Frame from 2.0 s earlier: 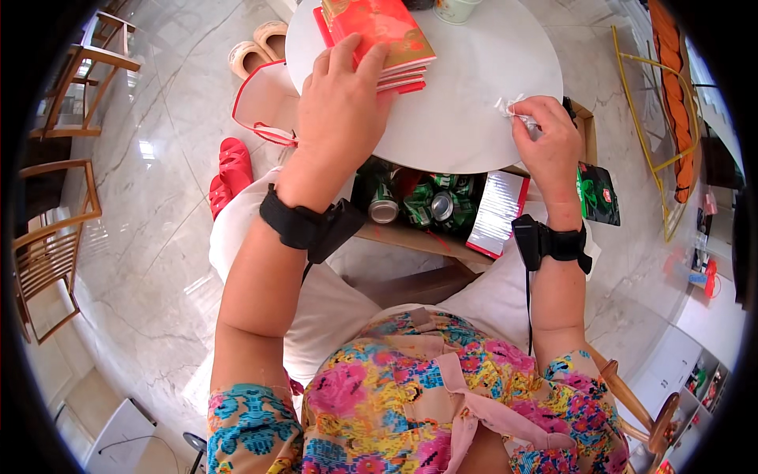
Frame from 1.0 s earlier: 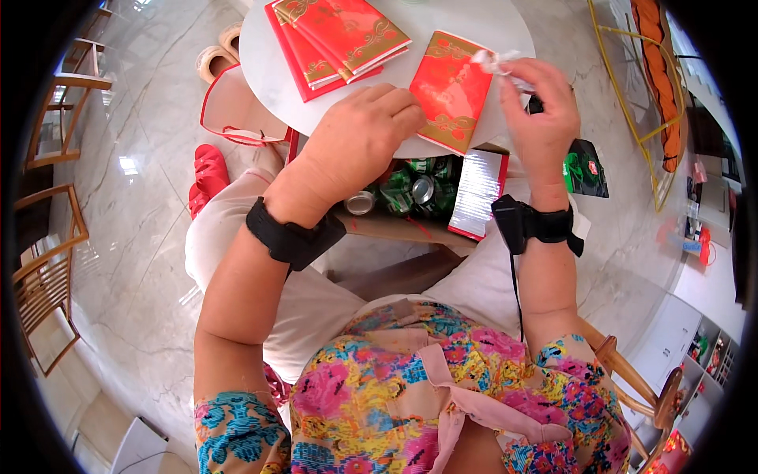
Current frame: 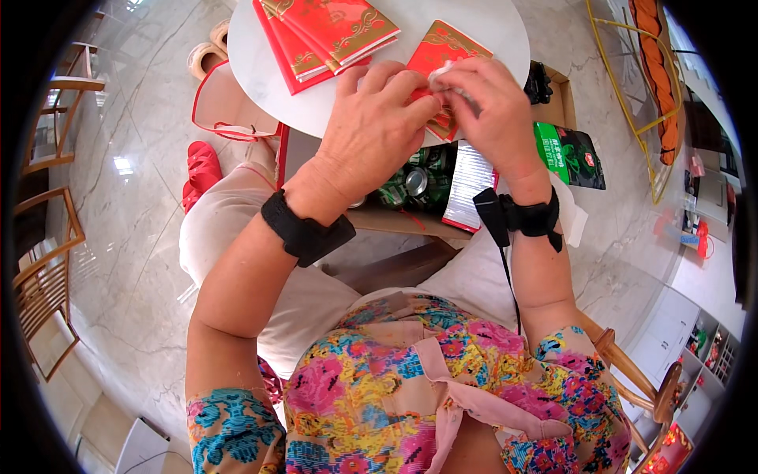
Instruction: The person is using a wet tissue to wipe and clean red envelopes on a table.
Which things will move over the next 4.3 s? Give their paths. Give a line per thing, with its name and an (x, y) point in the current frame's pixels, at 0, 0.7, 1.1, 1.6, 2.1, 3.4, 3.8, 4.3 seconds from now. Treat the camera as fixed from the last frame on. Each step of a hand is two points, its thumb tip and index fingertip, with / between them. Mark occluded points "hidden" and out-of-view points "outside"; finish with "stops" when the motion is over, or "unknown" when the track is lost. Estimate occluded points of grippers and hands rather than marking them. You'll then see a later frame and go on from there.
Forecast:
crumpled white wet tissue: (442, 79) (444, 68) (429, 68) (434, 72) (456, 62) (453, 71) (445, 76) (428, 81)
red envelope booklet with gold trim: (445, 71) (434, 68) (433, 86) (421, 77) (438, 98) (433, 100) stops
left hand: (414, 120)/(432, 99) (434, 142)/(455, 118) (430, 134)/(437, 115) (428, 135)/(439, 126) (405, 138)/(420, 131) (414, 135)/(414, 125) stops
right hand: (452, 85)/(444, 75) (458, 73)/(450, 60) (446, 80)/(436, 72) (449, 78)/(438, 65) (474, 61)/(463, 51) (460, 78)/(449, 67) (460, 80)/(449, 67) (443, 85)/(431, 73)

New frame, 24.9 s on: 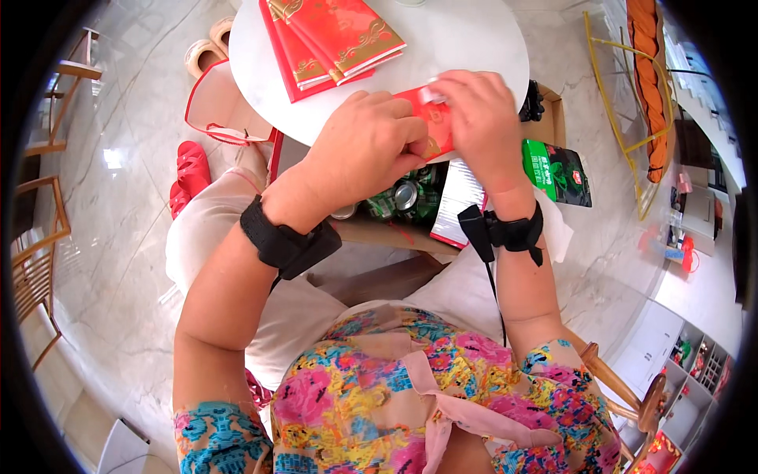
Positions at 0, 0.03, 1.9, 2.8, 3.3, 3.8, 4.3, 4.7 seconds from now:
crumpled white wet tissue: (432, 94) (443, 90) (435, 138) (470, 116) (545, 86) (506, 81) (444, 93) (422, 99)
red envelope booklet with gold trim: (435, 123) (437, 122) (454, 111) (447, 112) (469, 100) (440, 92) (431, 107) (430, 110)
left hand: (417, 156)/(410, 144) (417, 156)/(409, 144) (409, 120)/(417, 96) (412, 109)/(406, 76) (420, 105)/(420, 93) (437, 147)/(441, 105) (412, 135)/(433, 67) (406, 137)/(433, 63)
right hand: (445, 102)/(435, 88) (452, 99)/(442, 85) (446, 137)/(439, 131) (470, 111)/(468, 105) (539, 89)/(538, 80) (509, 87)/(512, 76) (455, 99)/(455, 88) (427, 114)/(424, 103)

